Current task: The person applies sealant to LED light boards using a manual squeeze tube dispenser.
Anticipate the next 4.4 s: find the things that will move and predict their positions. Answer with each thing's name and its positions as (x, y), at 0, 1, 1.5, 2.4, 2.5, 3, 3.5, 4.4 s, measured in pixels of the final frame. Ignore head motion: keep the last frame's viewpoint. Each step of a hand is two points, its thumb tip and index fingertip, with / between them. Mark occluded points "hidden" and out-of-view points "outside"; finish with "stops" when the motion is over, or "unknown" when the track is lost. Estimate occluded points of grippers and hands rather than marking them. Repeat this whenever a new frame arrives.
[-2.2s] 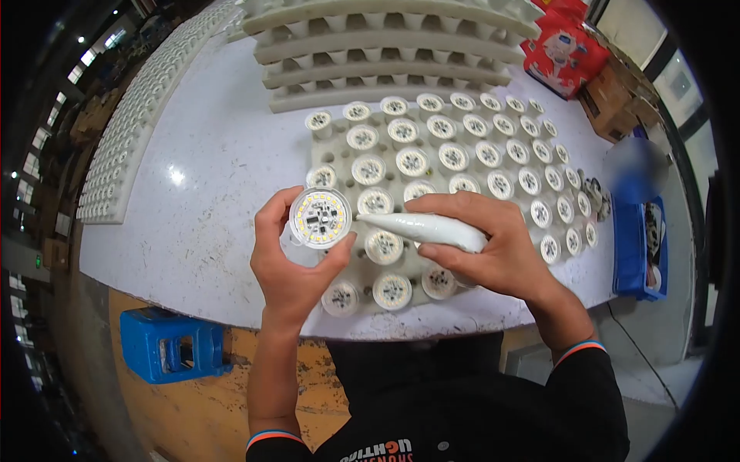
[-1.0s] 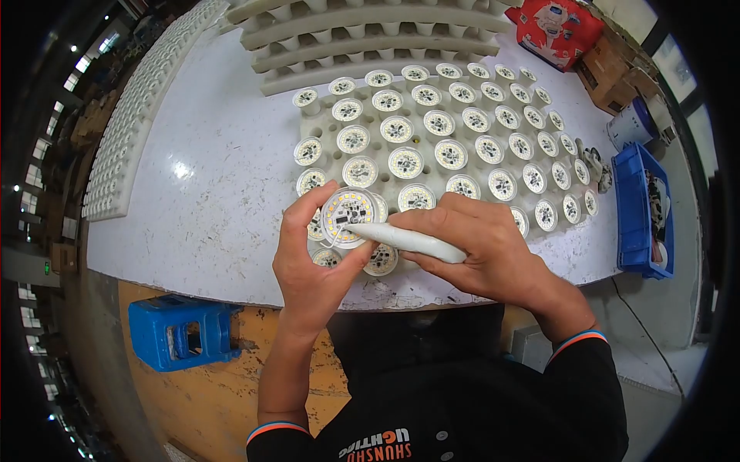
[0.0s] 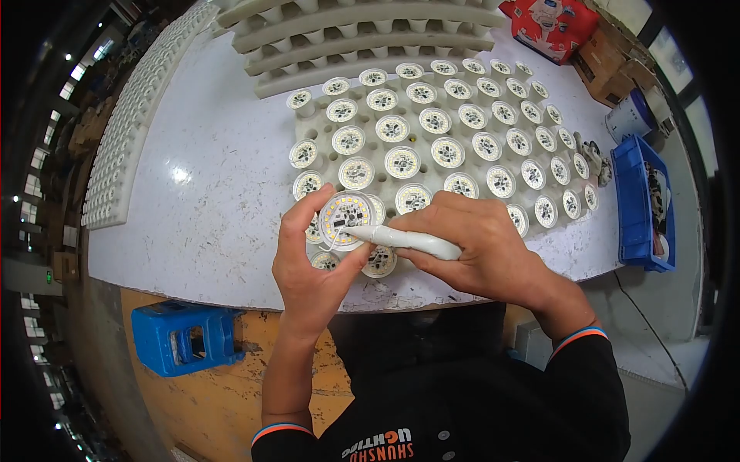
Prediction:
white sealant squeeze bag: (409, 240) (455, 174) (463, 168) (478, 168) (483, 171) (465, 223) (462, 241) (455, 241)
round white LED bulb: (347, 221) (299, 121) stops
round white LED bulb: (298, 99) (298, 99) (300, 101) (302, 96) (291, 87) (379, 192) (399, 208) (402, 213)
left hand: (371, 241)/(326, 193) (305, 118)/(287, 114) (299, 95)/(292, 99) (314, 99)/(285, 98) (302, 90)/(277, 83) (381, 230)/(350, 148) (392, 244)/(365, 161) (391, 250)/(371, 169)
right hand: (412, 254)/(398, 227) (448, 197)/(437, 164) (456, 187)/(446, 161) (467, 193)/(460, 158) (471, 196)/(464, 161) (455, 245)/(450, 201) (456, 253)/(447, 220) (449, 250)/(441, 223)

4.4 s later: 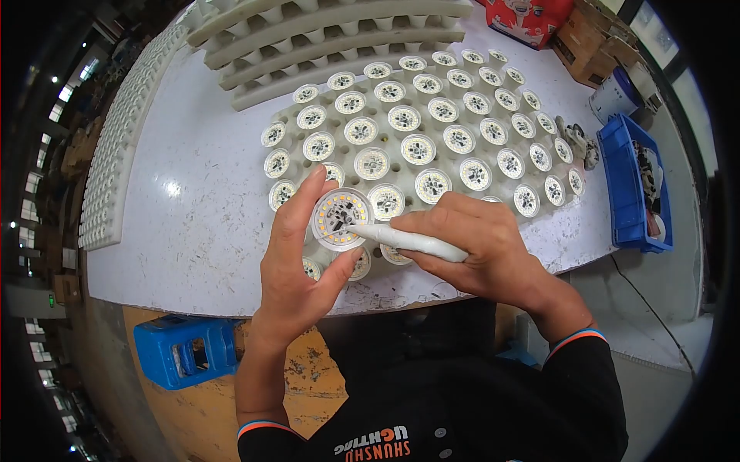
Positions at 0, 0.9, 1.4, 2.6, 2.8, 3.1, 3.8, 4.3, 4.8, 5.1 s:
white sealant squeeze bag: (414, 241) (448, 204) (459, 192) (466, 250) (461, 252) (457, 254) (437, 288) (431, 294) stops
round white LED bulb: (342, 219) (253, 145) (271, 113) stops
round white LED bulb: (360, 264) (360, 264) (360, 264) (360, 264) (360, 264) (350, 261) (354, 274) (367, 273) stops
left hand: (354, 254)/(319, 177) (272, 159)/(229, 122) (280, 111)/(260, 108) (352, 255)/(346, 248) (326, 268)/(321, 264) (345, 279)/(337, 250) (372, 289)/(340, 253) (378, 290)/(353, 249) unknown
right hand: (411, 250)/(397, 224) (438, 221)/(424, 194) (446, 213)/(440, 183) (455, 270)/(450, 240) (450, 272)/(444, 241) (448, 276)/(441, 245) (432, 303)/(421, 276) (428, 306)/(418, 280) stops

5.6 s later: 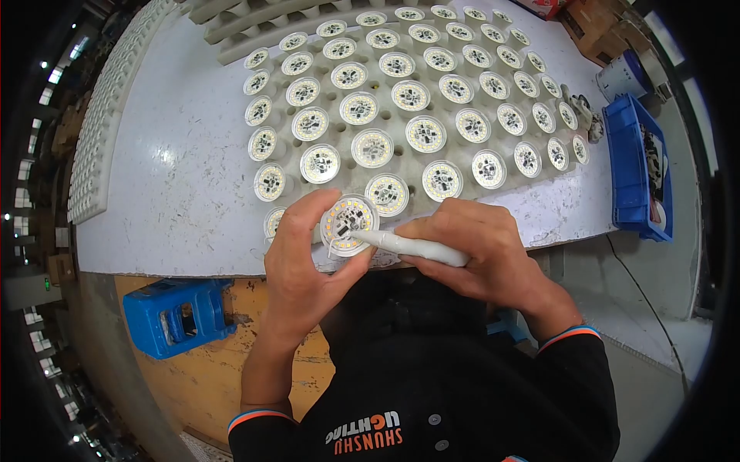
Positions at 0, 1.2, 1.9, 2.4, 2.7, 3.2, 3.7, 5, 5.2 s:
white sealant squeeze bag: (414, 247) (458, 202) (458, 204) (459, 207) (458, 210) (454, 206) (431, 225) stops
round white LED bulb: (349, 225) (334, 212) stops
round white LED bulb: (319, 164) (319, 164) (319, 164) (319, 164) (321, 164) (316, 153) (351, 191) hidden hidden
left hand: (365, 246)/(331, 193) (312, 173)/(304, 147) (315, 179)/(303, 164) (325, 196)/(319, 189) (335, 175)/(305, 153) (327, 171)/(303, 134) (354, 226)/(335, 150) unknown
right hand: (413, 259)/(401, 233) (449, 215)/(440, 191) (449, 218)/(441, 193) (451, 220)/(443, 195) (444, 226)/(438, 198) (439, 228)/(436, 192) (426, 239)/(422, 205) stops

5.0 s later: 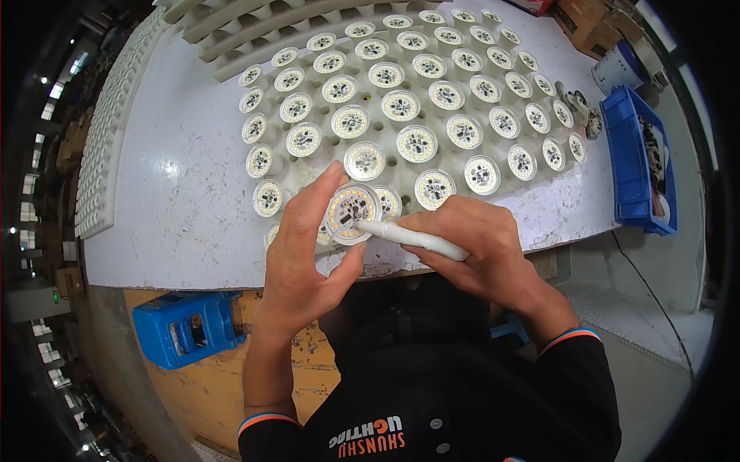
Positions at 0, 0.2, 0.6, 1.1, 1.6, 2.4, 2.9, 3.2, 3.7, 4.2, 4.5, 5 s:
white sealant squeeze bag: (416, 239) (417, 239) (427, 233) (461, 211) (412, 220) (238, 335) (249, 324) (249, 328) (278, 314) (326, 310) (331, 304) (367, 269)
round white LED bulb: hidden hidden (338, 205) (317, 176) stops
right hand: (417, 250)/(404, 221) (416, 249)/(405, 222) (421, 247)/(413, 223) (449, 207)/(435, 189) (406, 219)/(392, 184) (489, 436)/(462, 396) (495, 379)/(485, 283) (496, 378)/(494, 232) (288, 359)/(268, 257) (329, 282)/(298, 220) (311, 247)/(304, 189) (385, 148)/(336, 150)

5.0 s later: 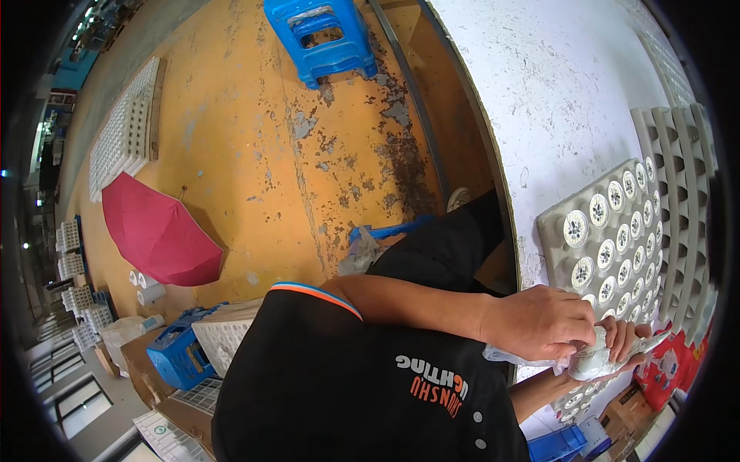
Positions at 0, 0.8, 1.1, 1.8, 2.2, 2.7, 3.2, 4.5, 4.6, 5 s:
white sealant squeeze bag: (601, 356) (597, 338) (598, 337) (600, 341) (596, 351) (590, 366) (602, 380) (597, 373) (596, 373) (602, 373)
round white LED bulb: (620, 237) (620, 237) (620, 237) (620, 237) (620, 237) (620, 237) (620, 237) (621, 237) (620, 237) (634, 264)
left hand: (565, 354)/(584, 343) (562, 333)/(579, 319) (562, 335)/(581, 321) (564, 338)/(576, 328) (554, 351)/(576, 337) (550, 340)/(575, 335) (614, 264)/(617, 261) (620, 252)/(627, 223) (616, 256)/(624, 225) (621, 277)/(652, 260)
right hand: (643, 357)/(648, 330) (648, 328)/(646, 309) (646, 328)/(647, 311) (650, 331)/(650, 309) (638, 352)/(642, 327) (614, 378)/(622, 349) (605, 378)/(611, 360) (597, 370)/(605, 353) (596, 367)/(605, 352) (597, 366)/(611, 359)

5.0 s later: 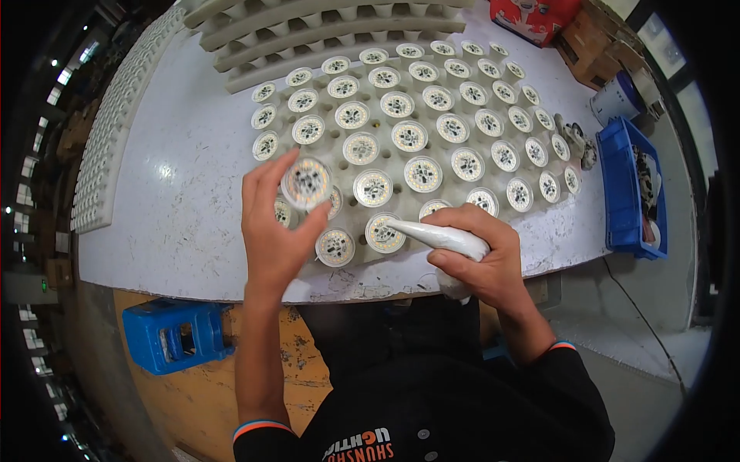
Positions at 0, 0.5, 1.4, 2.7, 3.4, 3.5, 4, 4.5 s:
white sealant squeeze bag: (449, 240) (418, 256) (416, 259) (415, 259) (454, 237) (453, 234) (448, 231) (455, 229)
round white LED bulb: (306, 182) (341, 234) (347, 242) (347, 244) (293, 156) (305, 144) (313, 161) (334, 152)
left hand: (319, 209)/(293, 156) (344, 266)/(325, 196) (343, 274)/(328, 198) (349, 274)/(329, 205) (311, 167)/(285, 139) (320, 158)/(293, 128) (328, 174)/(302, 151) (328, 133)/(320, 125)
right hand: (429, 258)/(427, 224) (411, 270)/(402, 236) (412, 268)/(402, 241) (408, 268)/(403, 246) (432, 247)/(426, 220) (433, 242)/(428, 217) (430, 238)/(426, 217) (448, 191)/(442, 169)

